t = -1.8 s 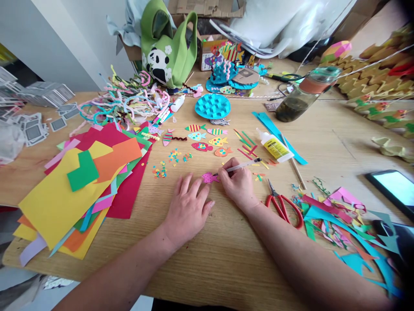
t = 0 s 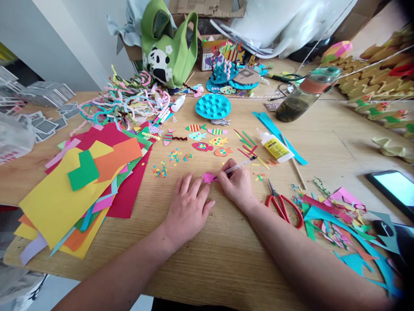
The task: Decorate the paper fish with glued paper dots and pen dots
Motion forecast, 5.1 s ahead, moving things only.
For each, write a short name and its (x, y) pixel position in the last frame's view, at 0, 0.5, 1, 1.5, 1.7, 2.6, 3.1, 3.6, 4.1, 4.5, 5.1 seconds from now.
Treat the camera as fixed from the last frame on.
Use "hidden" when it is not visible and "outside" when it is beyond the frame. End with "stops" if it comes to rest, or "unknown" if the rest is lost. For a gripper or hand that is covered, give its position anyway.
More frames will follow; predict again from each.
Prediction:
clear pen with black tip: (234, 168) (234, 167) (236, 167) (243, 168) (244, 169) (239, 165) (236, 164) stops

